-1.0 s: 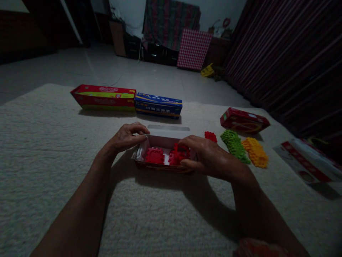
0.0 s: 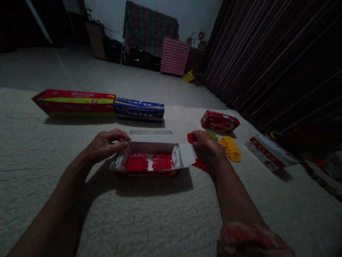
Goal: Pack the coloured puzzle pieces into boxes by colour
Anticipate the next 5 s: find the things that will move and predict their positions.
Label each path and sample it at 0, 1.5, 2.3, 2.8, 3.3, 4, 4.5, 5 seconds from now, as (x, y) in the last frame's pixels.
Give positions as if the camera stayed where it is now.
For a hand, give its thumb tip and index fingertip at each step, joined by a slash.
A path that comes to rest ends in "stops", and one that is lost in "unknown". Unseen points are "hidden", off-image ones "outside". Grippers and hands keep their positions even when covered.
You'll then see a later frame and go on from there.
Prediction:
red puzzle piece: (192, 138) (162, 161) (162, 161) (162, 161) hidden hidden hidden hidden
red puzzle piece: hidden hidden (191, 137) (188, 130) (164, 154) (162, 159) stops
red puzzle piece: (200, 164) (200, 164) (200, 164) (200, 164) (200, 164) (200, 164) (198, 164) (175, 158)
right hand: (195, 143)/(192, 140) (170, 156)/(166, 147) (196, 142)/(190, 138) (189, 135)/(184, 127) (167, 162)/(161, 153) (201, 155)/(196, 148) (203, 165)/(200, 164) unknown

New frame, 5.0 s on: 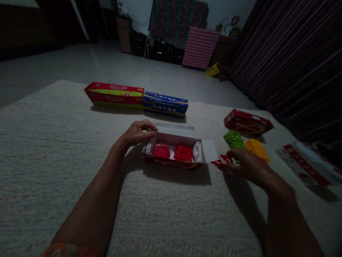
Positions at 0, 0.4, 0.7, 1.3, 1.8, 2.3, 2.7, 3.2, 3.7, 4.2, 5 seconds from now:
red puzzle piece: (197, 153) (175, 144) (161, 148) (162, 151) (162, 151) (162, 151) (162, 151) (162, 151) (162, 151) (162, 151) hidden
red puzzle piece: (220, 166) (220, 166) (220, 166) (220, 166) (217, 163) (223, 144) (181, 146) (184, 152) (184, 152) (184, 152) hidden
left hand: (154, 134)/(156, 133) (153, 134)/(156, 133) (153, 134)/(156, 132) (153, 134)/(156, 133) (154, 134)/(156, 133) (154, 134)/(156, 133) (153, 134)/(156, 133) (153, 134)/(156, 133) (138, 124)/(139, 120) (140, 134)/(140, 125) (155, 136)/(155, 120)

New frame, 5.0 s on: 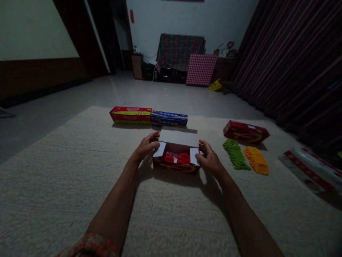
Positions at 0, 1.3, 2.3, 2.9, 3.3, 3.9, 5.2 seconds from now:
dark red cardboard box: (177, 155) (175, 156) (176, 155) (174, 155) (171, 153) (199, 133) (202, 124)
left hand: (160, 144)/(160, 133) (156, 149)/(160, 143) (155, 152)/(158, 146) (156, 151)/(157, 149) (155, 144)/(155, 143) (159, 140)/(158, 139) (161, 142)/(160, 142)
right hand: (195, 155)/(197, 140) (193, 156)/(194, 154) (191, 159)/(193, 156) (191, 161)/(192, 158) (177, 164)/(179, 157) (203, 135)/(203, 130) (206, 129)/(200, 118)

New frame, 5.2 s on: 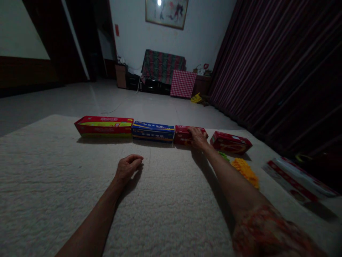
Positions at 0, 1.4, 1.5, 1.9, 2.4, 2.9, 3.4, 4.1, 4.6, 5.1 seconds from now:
dark red cardboard box: (231, 143) (250, 137) (251, 133) (207, 182) (188, 207) (185, 200) (174, 182) (177, 175) stops
left hand: (142, 161)/(141, 160) (231, 143)/(237, 137) unknown
right hand: (192, 141)/(185, 130) (252, 144)/(250, 136) (258, 142)/(258, 133) (216, 183)/(213, 166) (206, 192)/(207, 175) (200, 190)/(197, 177) (191, 178)/(188, 170) (193, 175)/(187, 162) (192, 175)/(186, 166) (189, 173)/(184, 167)

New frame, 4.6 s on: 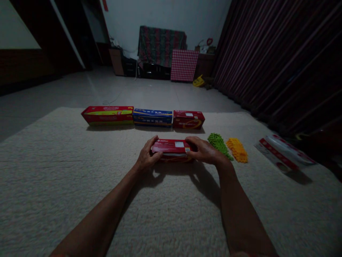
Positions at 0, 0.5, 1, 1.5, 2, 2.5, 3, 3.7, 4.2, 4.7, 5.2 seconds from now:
dark red cardboard box: (173, 151) (172, 150) (174, 150) (178, 148) (175, 148) (174, 147) (174, 147) (174, 147) (174, 151) (179, 157) (178, 157)
left hand: (161, 153)/(158, 137) (161, 152)/(157, 135) (160, 152)/(156, 133) (165, 147)/(172, 143) (161, 146)/(168, 135) (159, 144)/(166, 135) (148, 140)/(156, 136) (156, 142)/(161, 139) (152, 143)/(157, 139) (160, 145)/(164, 145) (161, 146)/(164, 147)
right hand: (188, 152)/(183, 145) (185, 150)/(181, 145) (187, 139)/(186, 140) (196, 128)/(195, 126) (184, 145)/(180, 141) (192, 144)/(184, 140) (199, 143)/(193, 141) (195, 144)/(189, 138) (197, 147)/(191, 141) (204, 154)/(196, 149) (207, 148)/(203, 145)

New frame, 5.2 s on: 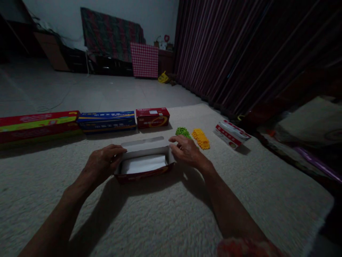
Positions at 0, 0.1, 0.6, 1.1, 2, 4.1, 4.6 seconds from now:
green puzzle piece: hidden hidden (193, 152) (194, 152) (193, 157) (186, 154) (138, 157)
right hand: (173, 145)/(169, 142) (183, 141)/(180, 139) (188, 148)/(194, 147) (189, 148)/(195, 149) (189, 151)/(196, 155) (188, 158)/(182, 150) (140, 166)/(134, 153)

